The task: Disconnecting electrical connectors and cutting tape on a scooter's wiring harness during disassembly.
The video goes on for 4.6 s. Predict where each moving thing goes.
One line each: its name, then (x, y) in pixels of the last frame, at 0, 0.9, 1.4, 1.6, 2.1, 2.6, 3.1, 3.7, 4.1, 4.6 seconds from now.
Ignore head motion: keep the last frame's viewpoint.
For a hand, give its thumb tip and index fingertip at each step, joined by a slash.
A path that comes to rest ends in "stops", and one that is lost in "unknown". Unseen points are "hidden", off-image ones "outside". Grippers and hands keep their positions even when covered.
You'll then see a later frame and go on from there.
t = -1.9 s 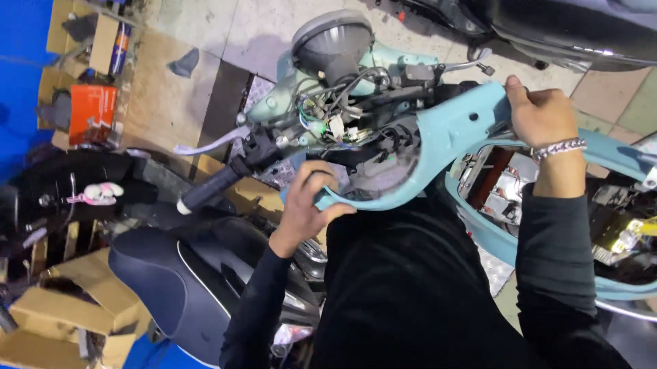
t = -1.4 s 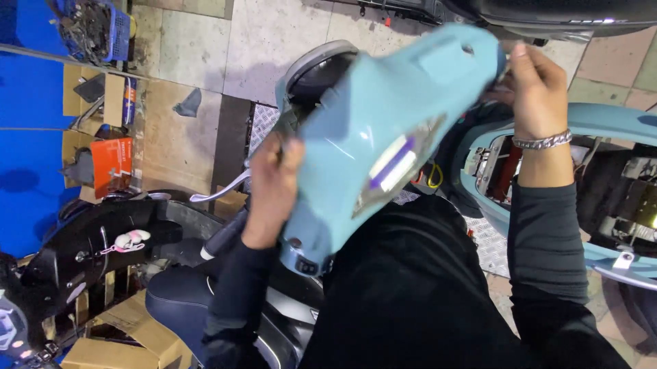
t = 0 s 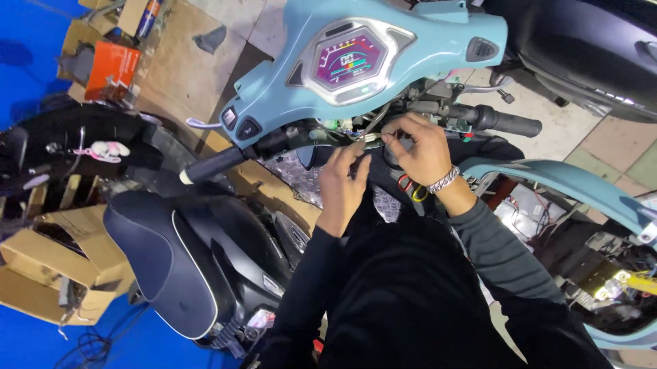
left hand: (369, 156)/(364, 145) (365, 137)/(368, 144) (357, 144)/(359, 148) (368, 142)/(366, 148) (356, 145)/(355, 145) (360, 153)/(353, 150) (355, 144)/(351, 145) stops
right hand: (380, 137)/(384, 134) (383, 132)/(383, 120) (378, 128)/(383, 124) (377, 128)/(381, 125) (373, 134)/(368, 135) (378, 123)/(380, 125) (372, 136)/(371, 137) stops

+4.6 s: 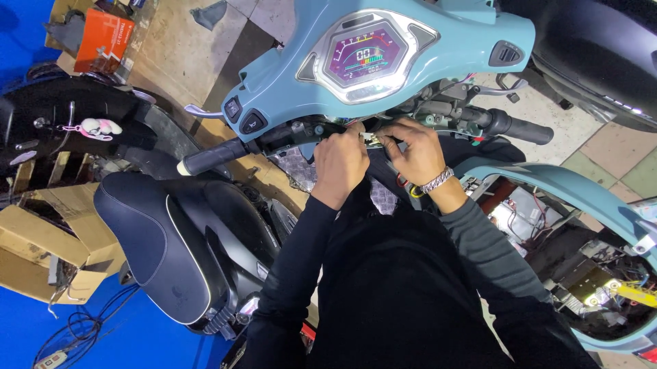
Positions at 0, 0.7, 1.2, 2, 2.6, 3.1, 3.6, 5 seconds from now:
left hand: (361, 143)/(358, 139) (361, 141)/(360, 138) (361, 141)/(360, 139) (391, 150)/(388, 144) (391, 151)/(387, 145) (390, 150)/(386, 145) (390, 151)/(386, 146) (394, 189)/(393, 191)
right hand: (379, 136)/(379, 136) (377, 136)/(378, 137) (377, 136)/(378, 136) (416, 140)/(422, 128) (507, 139)/(518, 119) (503, 134)/(533, 124) (502, 139)/(528, 100) (408, 170)/(404, 168)

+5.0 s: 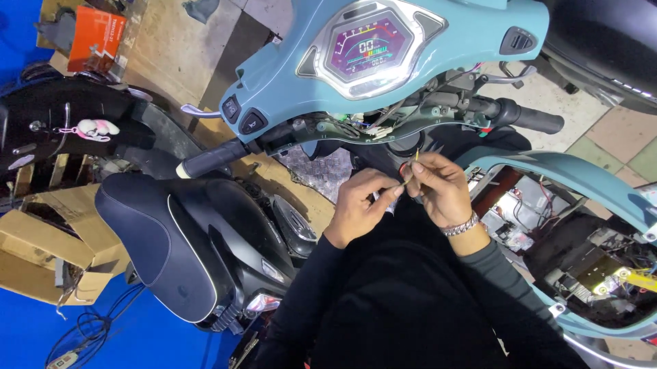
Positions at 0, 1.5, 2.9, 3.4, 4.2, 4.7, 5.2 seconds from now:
white multi-pin wiring connector: (381, 132) hidden (376, 127) (374, 128) (373, 115) stops
left hand: (401, 185)/(400, 188) (372, 133)/(373, 133) (364, 129)/(369, 116) (365, 131)/(373, 114) (362, 125)/(364, 128) (365, 114)/(358, 136) (365, 119)/(361, 132)
right hand: (414, 165)/(410, 162) (401, 129)/(403, 130) (390, 129)/(388, 116) (386, 126)/(389, 122) (381, 126)/(379, 120) (372, 132)/(373, 128) (374, 128)/(382, 128)

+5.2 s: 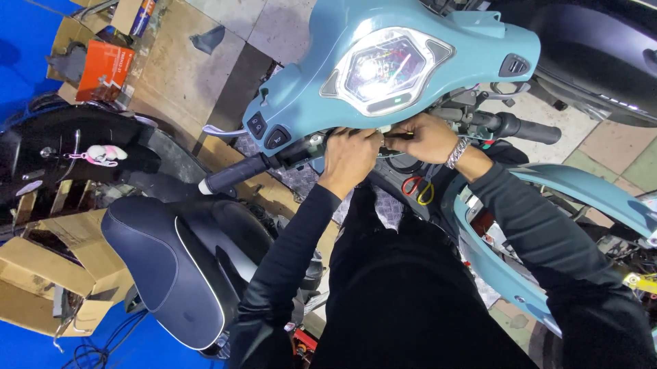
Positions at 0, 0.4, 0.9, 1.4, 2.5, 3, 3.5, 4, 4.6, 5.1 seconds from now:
short yellow wire: hidden hidden (408, 152) (411, 159) (401, 196) (399, 203) (426, 175) (416, 181) (440, 158) (437, 158)
left hand: (376, 135)/(373, 147) (373, 135)/(376, 143) (373, 136)/(375, 136) (415, 169)/(408, 164) (391, 195)/(392, 195) (390, 198)/(391, 200) (401, 189)/(395, 176) (396, 189)/(396, 190) (389, 162)/(395, 149) (387, 160)/(389, 156)
right hand: (385, 143)/(391, 143) (431, 147)/(426, 123) (421, 131)/(418, 137) (422, 137)/(415, 141) (406, 196)/(403, 204) (396, 207)/(406, 204) (432, 167)/(435, 173) (416, 178)/(417, 181) (450, 153)/(451, 141) (440, 155)/(441, 147)

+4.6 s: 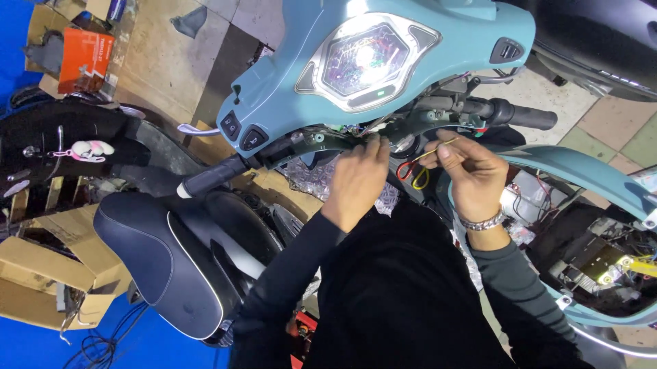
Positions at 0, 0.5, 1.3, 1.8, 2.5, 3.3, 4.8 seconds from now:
short yellow wire: (429, 153) (426, 152) (390, 138) (380, 136) (378, 138) (375, 139) (372, 141)
left hand: (378, 156)/(384, 142) (377, 152)/(379, 148) (365, 141)/(369, 132) (362, 143)/(368, 127) (364, 143)/(368, 130) (363, 145)/(362, 144) (365, 147)/(364, 127)
right hand: (439, 148)/(441, 134) (429, 150)/(430, 140) (397, 134)/(403, 125) (387, 134)/(395, 132) (376, 140)/(385, 138) (378, 140)/(381, 140) (381, 145)/(381, 143)

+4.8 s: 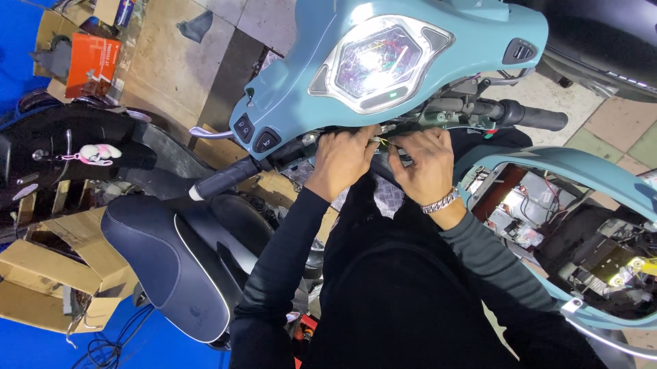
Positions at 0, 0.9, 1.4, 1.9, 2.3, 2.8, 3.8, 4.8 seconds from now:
short yellow wire: (382, 140) (380, 140) (381, 139) (382, 139) (383, 138) (486, 124) hidden hidden
left hand: (375, 147)/(373, 127) (374, 147)/(373, 127) (375, 146)/(373, 128) (374, 145)/(373, 128) (374, 145)/(372, 128) (376, 140)/(377, 127) (415, 190)/(411, 191) (396, 196)/(405, 187)
right hand: (391, 144)/(391, 143) (390, 145)/(386, 143) (391, 137)/(386, 139) (389, 138)/(385, 140) (392, 136)/(392, 132) (501, 123)/(520, 119) (481, 140)/(512, 101) (493, 144)/(515, 112)

